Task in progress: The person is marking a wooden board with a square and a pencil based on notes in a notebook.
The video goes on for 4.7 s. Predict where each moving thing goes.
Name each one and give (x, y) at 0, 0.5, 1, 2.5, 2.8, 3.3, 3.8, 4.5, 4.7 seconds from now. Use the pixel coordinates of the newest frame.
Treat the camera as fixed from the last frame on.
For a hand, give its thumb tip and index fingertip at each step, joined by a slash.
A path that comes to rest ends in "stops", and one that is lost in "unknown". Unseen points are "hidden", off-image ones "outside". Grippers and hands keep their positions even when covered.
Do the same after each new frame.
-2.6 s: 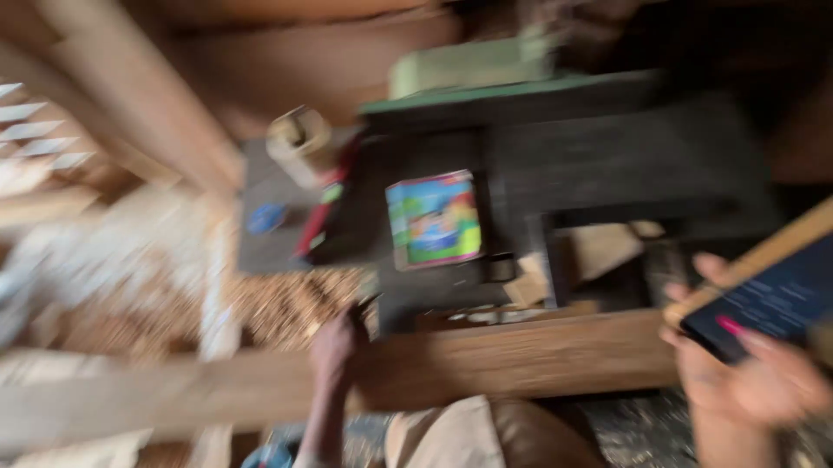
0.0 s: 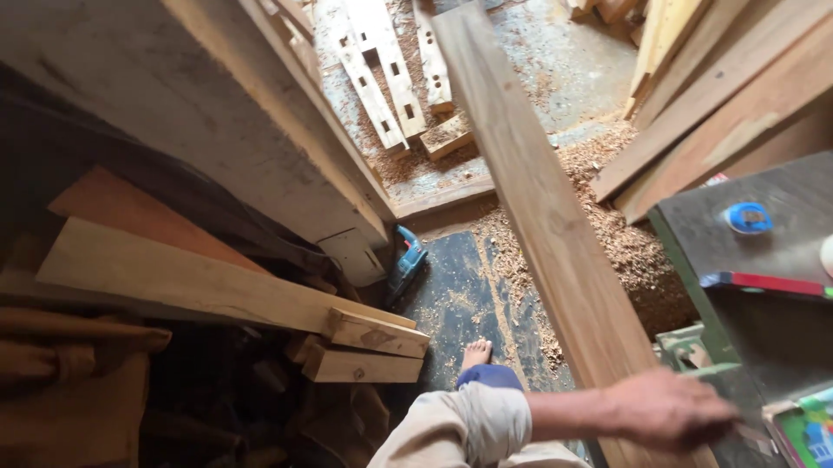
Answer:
long wooden board: (566, 247) (576, 196) (616, 253) (697, 447) (742, 444) (742, 444) (742, 444) (511, 199) (505, 183)
black try square: hidden hidden hidden outside outside (751, 258) (577, 193) (508, 110) (494, 86)
pencil: (747, 434) hidden hidden outside outside outside (665, 218) (590, 161) (573, 134)
left hand: (711, 429)/(728, 409) (625, 403)/(653, 381) (599, 352)/(647, 342) (697, 361)/(707, 331) (740, 378)/(783, 346) (761, 350)/outside (607, 258)/(680, 204) (542, 129)/(563, 124) (530, 105)/(552, 97)

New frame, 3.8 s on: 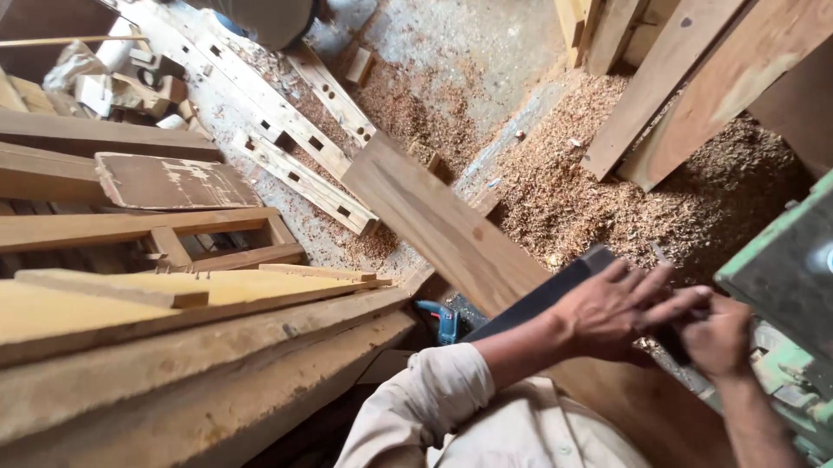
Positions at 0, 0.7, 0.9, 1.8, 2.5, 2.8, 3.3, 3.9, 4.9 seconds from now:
long wooden board: (521, 289) (472, 261) (452, 241) (424, 209) (446, 234) (453, 231) (470, 232) (438, 227) (433, 235)
black try square: (566, 283) (435, 219) (404, 200) (399, 189) (411, 196) (419, 202) (425, 223) (409, 190) (418, 220)
pencil: (664, 260) (551, 223) (515, 199) (507, 182) (424, 112) (385, 150) (385, 156) (423, 123) (530, 242)
left hand: (653, 375)/(709, 300) (490, 234)/(506, 209) (460, 213)/(476, 184) (445, 175)/(447, 163) (469, 196)/(471, 183) (487, 188)/(493, 190) (475, 182)/(465, 174) (459, 184)/(459, 168) (463, 204)/(469, 188)
right hand: (678, 301)/(670, 304) (533, 256)/(535, 245) (499, 231)/(500, 221) (493, 208)/(495, 199) (417, 113)/(422, 115) (378, 162)/(379, 150) (374, 166)/(376, 158) (398, 140)/(404, 136) (514, 251)/(519, 245)

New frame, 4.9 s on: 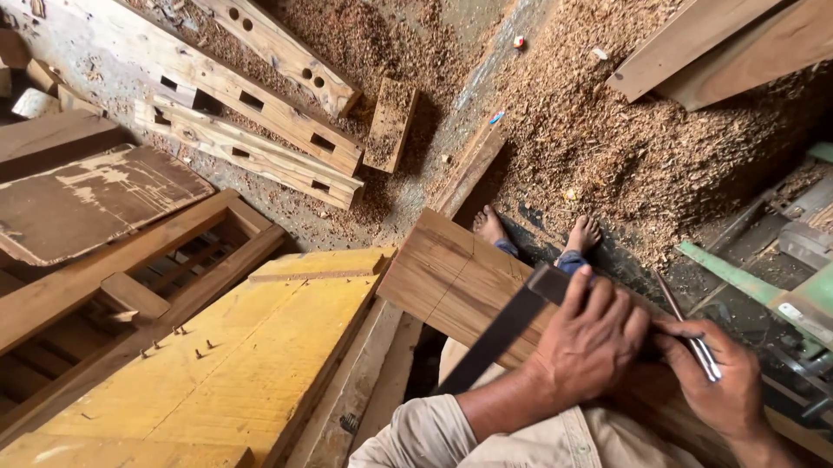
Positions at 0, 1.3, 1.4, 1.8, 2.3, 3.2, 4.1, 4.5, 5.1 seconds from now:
long wooden board: (573, 358) (566, 357) (566, 357) (564, 356) (567, 357) (584, 348) (573, 353) (573, 373) (559, 368)
black try square: (523, 308) (517, 308) (517, 308) (518, 307) (515, 311) (522, 302) (501, 324) (521, 319) (515, 321)
pencil: (687, 328) (682, 326) (683, 326) (684, 326) (679, 327) (564, 299) (517, 327) (676, 280) (702, 337)
left hand: (634, 339)/(632, 306) (633, 332)/(624, 303) (633, 332)/(624, 303) (634, 329)/(621, 310) (632, 331)/(621, 304) (626, 325)/(626, 308) (589, 292)/(578, 278) (647, 351)/(635, 312) (667, 352)/(630, 310)
right hand: (665, 340)/(667, 325) (658, 341)/(661, 326) (659, 341)/(662, 325) (658, 337)/(661, 322) (657, 345)/(657, 328) (538, 304)/(543, 292) (497, 324)/(503, 310) (637, 281)/(637, 271) (629, 326)/(616, 304)

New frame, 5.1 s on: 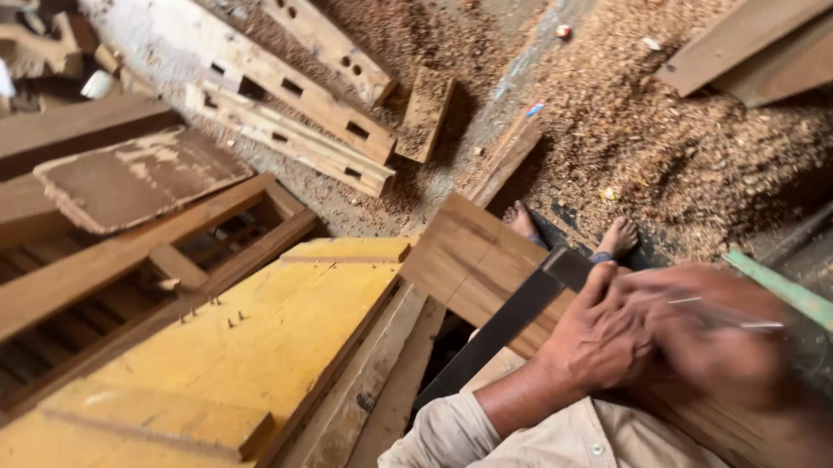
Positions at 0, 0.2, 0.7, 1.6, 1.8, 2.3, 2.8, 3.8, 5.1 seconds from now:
black try square: (531, 296) (542, 279) (534, 296) (534, 303) (533, 303) (537, 303) stops
pencil: (722, 315) (496, 304) (465, 381) (716, 349) (713, 348) (715, 349) (717, 349) (577, 273) (729, 301)
left hand: (686, 333)/(650, 290) (656, 313)/(648, 299) (648, 325)/(649, 303) (680, 361)/(654, 314) (686, 368)/(653, 310) (683, 359)/(654, 311) (675, 350)/(655, 311) (670, 365)/(665, 336) (681, 351)/(664, 302)
right hand: (646, 302)/(634, 281) (479, 341)/(478, 320) (485, 368)/(483, 360) (687, 351)/(687, 330) (682, 347)/(686, 328) (684, 349)/(688, 328) (686, 348)/(690, 328) (546, 286)/(545, 278) (672, 297)/(668, 274)

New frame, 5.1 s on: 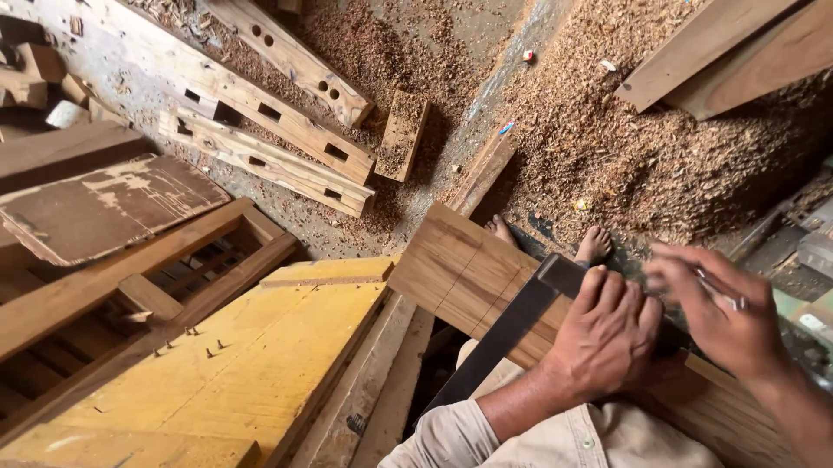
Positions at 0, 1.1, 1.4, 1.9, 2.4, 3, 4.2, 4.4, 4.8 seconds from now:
black try square: (531, 300) (542, 313) (542, 312) (542, 313) (544, 317) (536, 316) (555, 308) stops
pencil: (709, 283) (724, 354) (723, 353) (721, 351) (775, 325) (579, 272) (632, 270) (647, 270) (626, 279)
left hand: (668, 336)/(648, 289) (667, 344)/(659, 310) (664, 343)/(661, 309) (667, 340)/(663, 310) (679, 357)/(659, 315) (663, 322)/(667, 306) (653, 347)/(656, 329) (657, 351)/(659, 328) (656, 353)/(650, 336)
right hand: (655, 283)/(649, 262) (690, 348)/(692, 334) (690, 348)/(693, 334) (691, 348)/(692, 336) (708, 306)/(694, 289) (536, 313)/(539, 305) (587, 277)/(586, 269) (604, 275)/(601, 268) (586, 289)/(587, 282)

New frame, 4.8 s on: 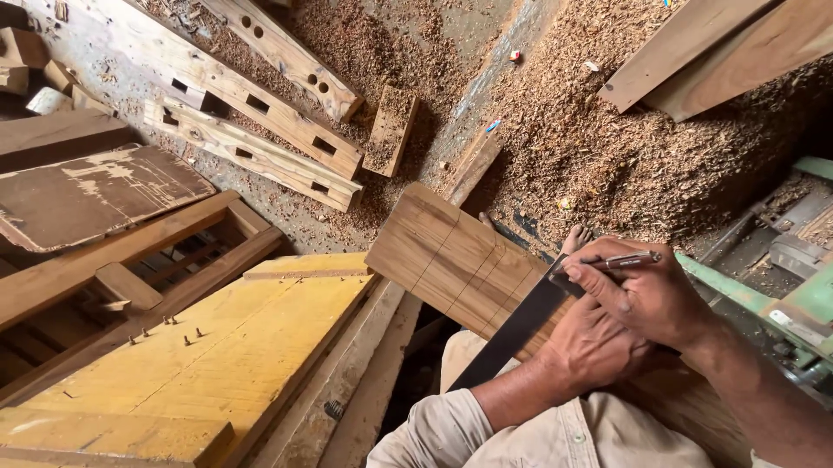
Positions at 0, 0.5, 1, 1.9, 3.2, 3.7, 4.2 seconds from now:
long wooden board: (560, 331) (558, 332) (557, 331) (554, 334) (617, 342) (730, 381) (611, 345)
black try square: (540, 302) (536, 302) (535, 304) (533, 309) (665, 364) (767, 370) (626, 337)
pencil: (612, 263) (599, 260) (584, 271) (572, 283) hidden hidden (778, 405)
left hand: (643, 343)/(638, 327) (645, 343)/(638, 329) (645, 346)/(643, 327) (566, 289)/(596, 297) outside/(778, 465) outside (784, 423)/(778, 389)
right hand: (573, 272)/(574, 266) (561, 274)/(564, 271) (550, 288)/(549, 276) (523, 314)/(525, 301) (749, 401)/(757, 394) (724, 387)/(722, 367) (749, 407)/(743, 392)

